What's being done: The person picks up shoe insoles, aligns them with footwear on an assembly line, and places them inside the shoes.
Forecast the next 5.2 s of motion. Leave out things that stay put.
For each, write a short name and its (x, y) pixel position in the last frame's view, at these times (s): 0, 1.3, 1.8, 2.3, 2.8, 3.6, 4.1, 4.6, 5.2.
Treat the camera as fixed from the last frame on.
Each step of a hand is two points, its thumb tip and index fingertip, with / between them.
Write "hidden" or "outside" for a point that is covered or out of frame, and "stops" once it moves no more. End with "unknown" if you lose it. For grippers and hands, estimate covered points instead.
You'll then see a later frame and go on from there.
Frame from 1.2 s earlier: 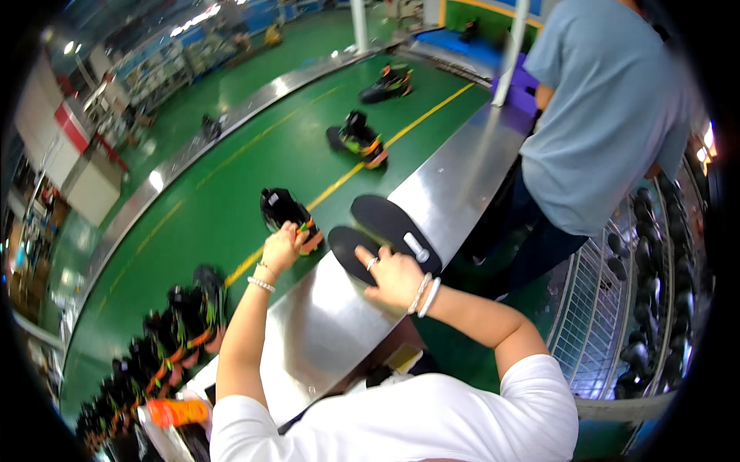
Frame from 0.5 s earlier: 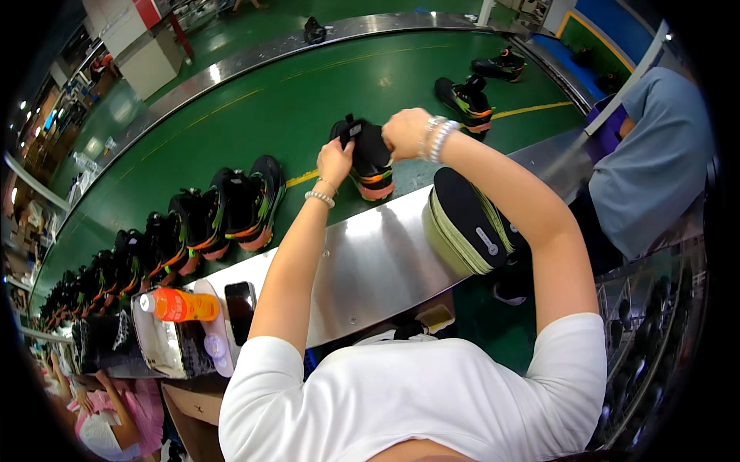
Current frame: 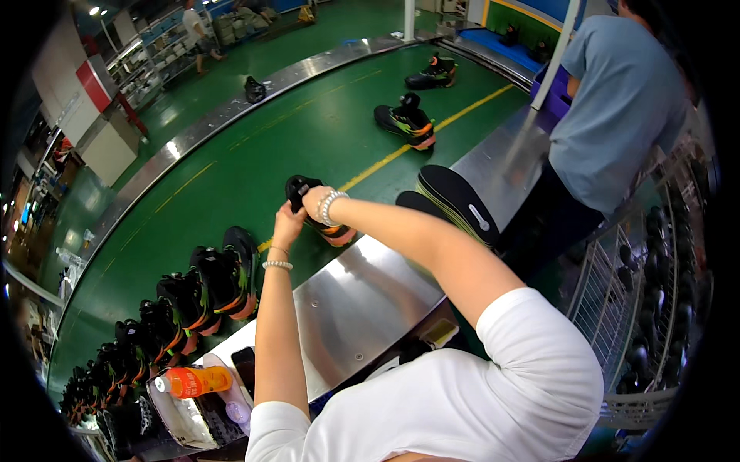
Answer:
black sneaker with orange and green sole: (321, 214) (320, 211) (310, 217) (315, 215) (305, 206) stops
black sneaker with orange and green sole: (405, 124) (408, 127) (344, 191) (340, 190) (344, 192) (346, 197) (336, 196) (340, 190) (325, 196)
black insole with pale green underside: (458, 202) (458, 202) (458, 202) (469, 185) (462, 172) hidden hidden hidden hidden
left hand: (306, 205)/(300, 204) (324, 210)/(321, 211) (304, 236)/(302, 241) (310, 199)/(298, 197) (330, 186)/(320, 181) (329, 191)/(326, 184) (331, 191)/(327, 186) (331, 193)/(331, 186) (313, 199)/(311, 190)
right hand: (312, 209)/(313, 204) (423, 140)/(424, 132) (387, 194)/(384, 184) (459, 201)/(464, 169) (458, 165)/(459, 170) (340, 191)/(347, 192) (331, 201)/(333, 197) (332, 196)/(334, 194) (320, 208)/(319, 204)

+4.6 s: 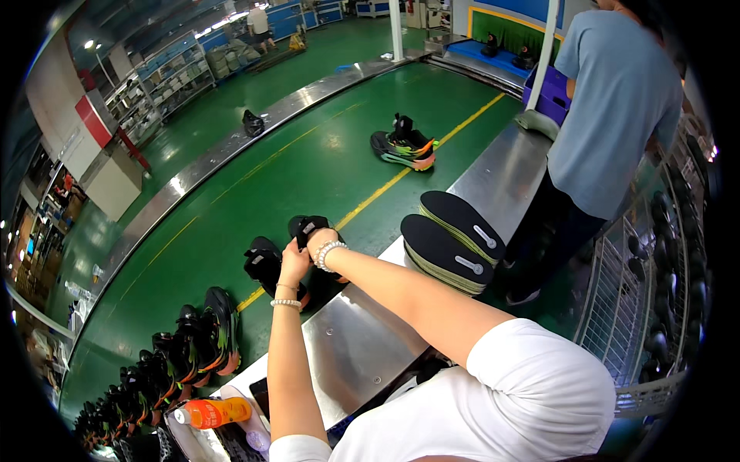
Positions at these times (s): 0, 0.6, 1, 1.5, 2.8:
black sneaker with orange and green sole: (314, 243) (302, 249) (297, 262) (293, 275) (286, 269)
left hand: (306, 247)/(306, 239) (290, 253)/(288, 243) (315, 249)/(314, 251) (293, 270)/(295, 273) (253, 245)/(262, 247)
right hand: (309, 248)/(312, 245) (298, 262)/(298, 257) (386, 307)/(382, 290) (398, 291)/(399, 270) (417, 267)/(422, 248)

